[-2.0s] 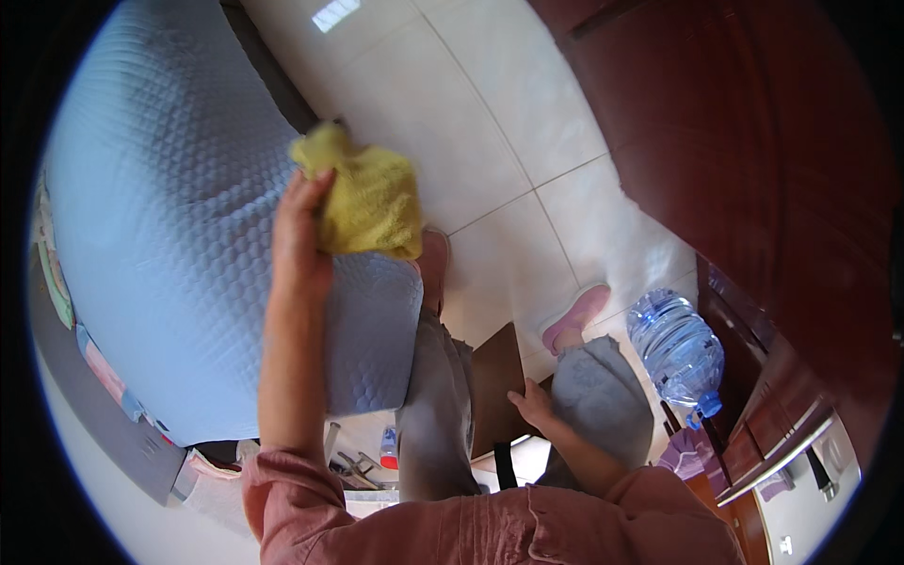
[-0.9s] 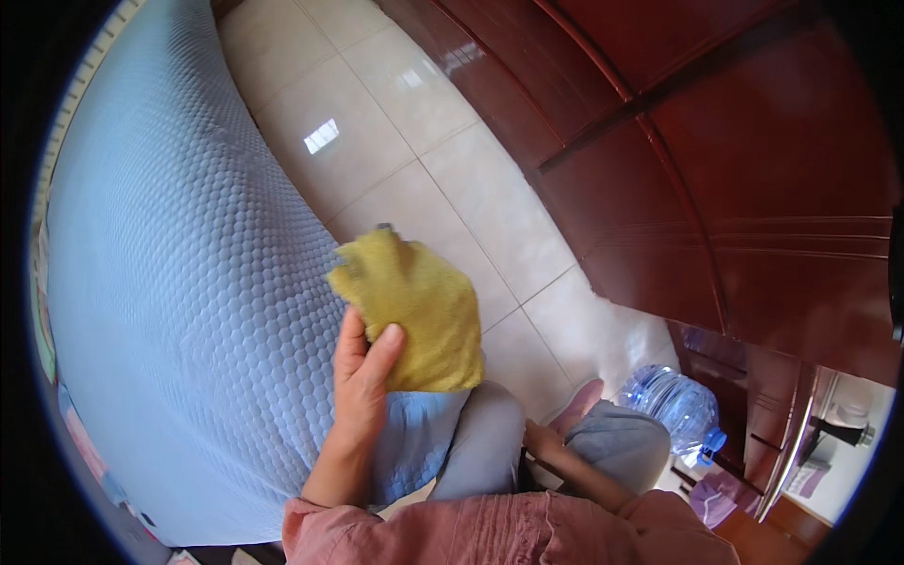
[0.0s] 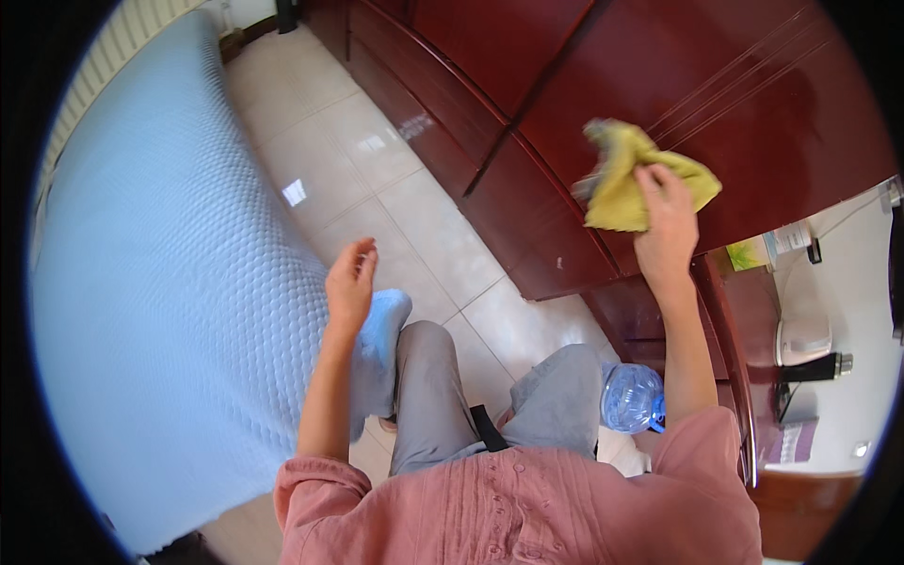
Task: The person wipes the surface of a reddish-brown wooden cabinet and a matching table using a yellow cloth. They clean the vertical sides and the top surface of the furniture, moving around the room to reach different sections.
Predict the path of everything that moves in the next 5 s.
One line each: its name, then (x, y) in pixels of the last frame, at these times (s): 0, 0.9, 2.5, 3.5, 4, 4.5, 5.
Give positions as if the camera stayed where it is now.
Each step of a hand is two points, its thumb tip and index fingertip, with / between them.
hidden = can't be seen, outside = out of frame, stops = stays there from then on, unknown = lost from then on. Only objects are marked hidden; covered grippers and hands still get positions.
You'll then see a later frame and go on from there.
yellow and grey cloth: (638, 178) (617, 267) (544, 205) (530, 187) (683, 234) (526, 306) (494, 255)
left hand: (377, 257)/(373, 245) (458, 475)/(452, 472) unknown
right hand: (655, 214)/(644, 169) (636, 266)/(630, 244) (554, 230)/(551, 212) (536, 207)/(532, 189) (690, 254)/(694, 236) (564, 303)/(557, 288) (554, 335)/(550, 321)

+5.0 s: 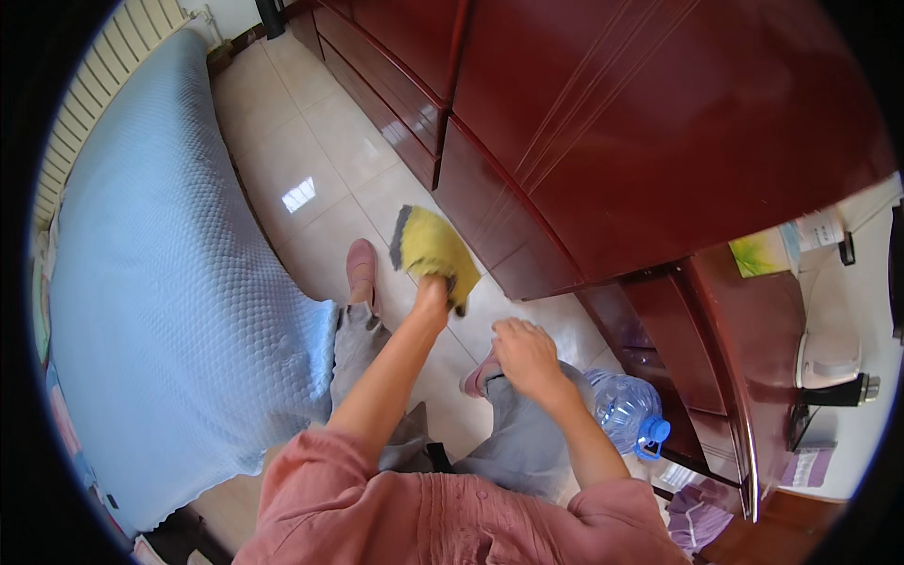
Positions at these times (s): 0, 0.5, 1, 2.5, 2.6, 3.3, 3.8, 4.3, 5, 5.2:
yellow and grey cloth: (435, 254) (423, 129) (527, 247) (504, 242) (491, 228) (492, 200) (424, 182) (495, 288) (526, 324) (533, 326)
left hand: (442, 252)/(454, 249) (433, 136)/(415, 135) (550, 259)/(528, 241) (503, 239)/(504, 240) (494, 227)/(492, 226) (497, 215)/(481, 200) (422, 178)/(438, 179) (492, 278)/(501, 278) (523, 317)/(529, 313) (528, 318)/(532, 310)
right hand: (496, 347)/(492, 331) (482, 354)/(480, 344) (470, 370)/(472, 362) (464, 390)/(458, 379) (463, 392)/(459, 382) (463, 395)/(460, 393) (470, 394)/(460, 381) (468, 403)/(466, 401) (473, 424)/(469, 418) (473, 423)/(471, 419)

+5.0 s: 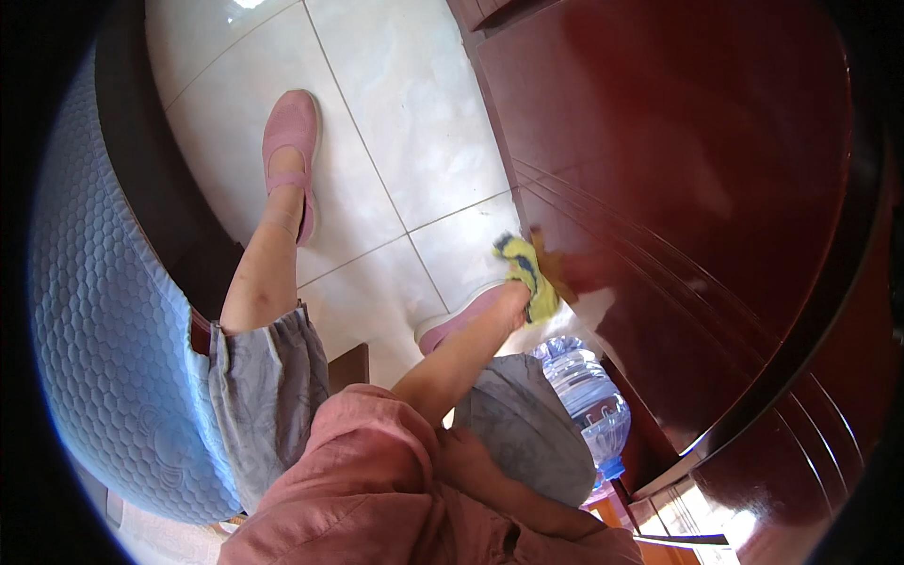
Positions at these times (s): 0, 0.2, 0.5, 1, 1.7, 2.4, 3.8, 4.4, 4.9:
yellow and grey cloth: (528, 274) (535, 277) (468, 117) (513, 233) (519, 210) outside (653, 247) (510, 183) (674, 300)
left hand: (528, 264)/(536, 256) (533, 263)/(542, 253) (461, 101)/(470, 100) (505, 198)/(521, 201) (524, 196)/(510, 189) (700, 3)/outside (686, 304)/(610, 228) (508, 149)/(546, 175) (674, 343)/(665, 273)
right hand: (431, 459)/(426, 445) (431, 457)/(428, 446) (423, 455)/(416, 436) (425, 455)/(414, 437) (426, 445)/(422, 432) (424, 423)/(422, 415) (414, 426)/(410, 406) (421, 444)/(412, 428) (410, 439)/(405, 417)

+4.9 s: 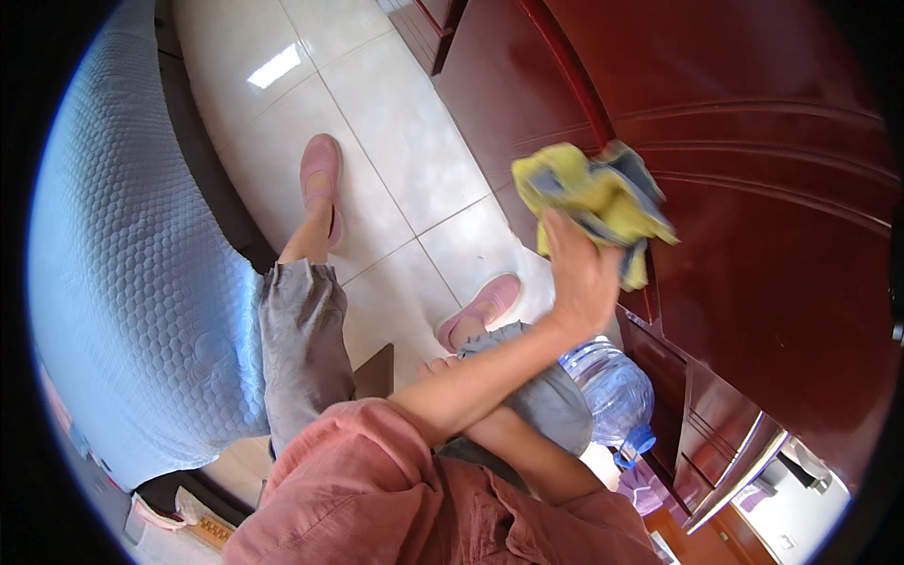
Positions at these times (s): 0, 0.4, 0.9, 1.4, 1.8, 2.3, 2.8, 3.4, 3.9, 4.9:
yellow and grey cloth: (596, 201) (492, 216) (606, 298) (588, 297) (602, 272) (622, 428) (617, 506) (683, 450) (680, 483) (688, 497)
left hand: (613, 236)/(581, 183) (494, 196)/(505, 200) (617, 283)/(586, 255) (612, 291)/(591, 253) (617, 285)/(602, 266) (622, 438)/(642, 399) (568, 494)/(590, 462) (397, 355)/(401, 343) (421, 364)/(424, 354) (409, 343)/(412, 332)
right hand: (421, 390)/(417, 371) (424, 395)/(418, 385) (440, 376)/(441, 362) (553, 458)/(578, 449) (550, 454)/(554, 457) (524, 500)/(530, 491) (619, 508)/(652, 488) (710, 439)/(730, 430) (699, 474)/(723, 463) (708, 495)/(731, 490)

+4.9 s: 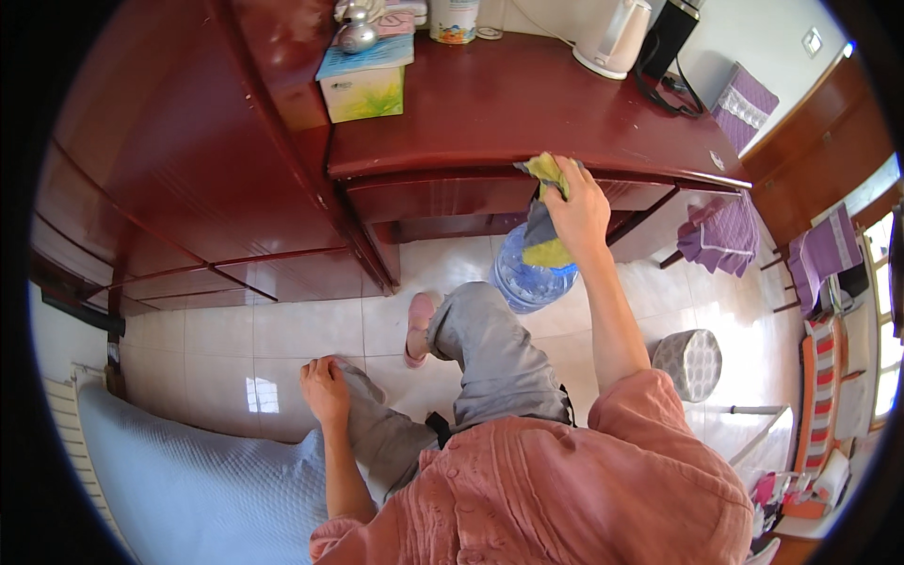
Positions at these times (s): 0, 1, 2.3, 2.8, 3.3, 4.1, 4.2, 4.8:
yellow and grey cloth: (548, 209) (587, 188) (589, 208) (634, 195) (656, 198) (417, 189) (498, 187) (563, 120)
right hand: (553, 185)/(560, 155) (582, 188)/(588, 157) (594, 201)/(588, 176) (627, 171)/(629, 150) (659, 167)/(662, 157) (401, 184)/(405, 169) (487, 159)/(476, 145) (539, 89)/(532, 90)

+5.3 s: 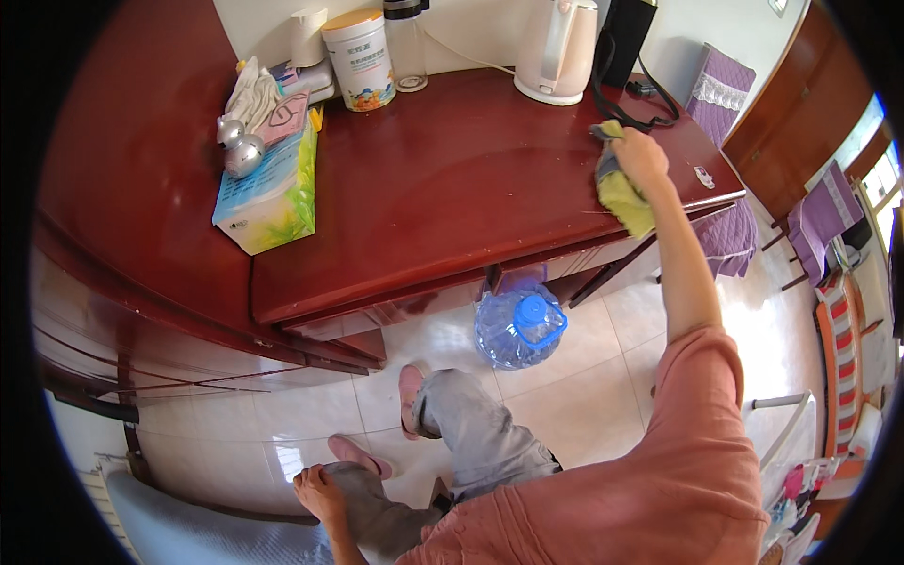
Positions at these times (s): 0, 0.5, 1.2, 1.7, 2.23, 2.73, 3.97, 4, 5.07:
yellow and grey cloth: (623, 181) (391, 243) (542, 265) (291, 326) (332, 350) (435, 323) (482, 308) (475, 309) (339, 379)
left hand: (322, 473)/(323, 471) (321, 469)/(322, 471) (317, 476)/(317, 473) (316, 479)/(315, 477) (316, 479)/(316, 478) (313, 487)/(312, 483) (316, 480)/(315, 477) (316, 480)/(315, 477) (310, 495)/(309, 492)
right hand: (616, 140)/(622, 142) (334, 231)/(336, 223) (527, 244)/(531, 229) (268, 313)/(260, 300) (315, 331)/(314, 302) (430, 296)/(424, 269) (477, 276)/(483, 258) (469, 277)/(477, 260) (335, 347)/(334, 341)

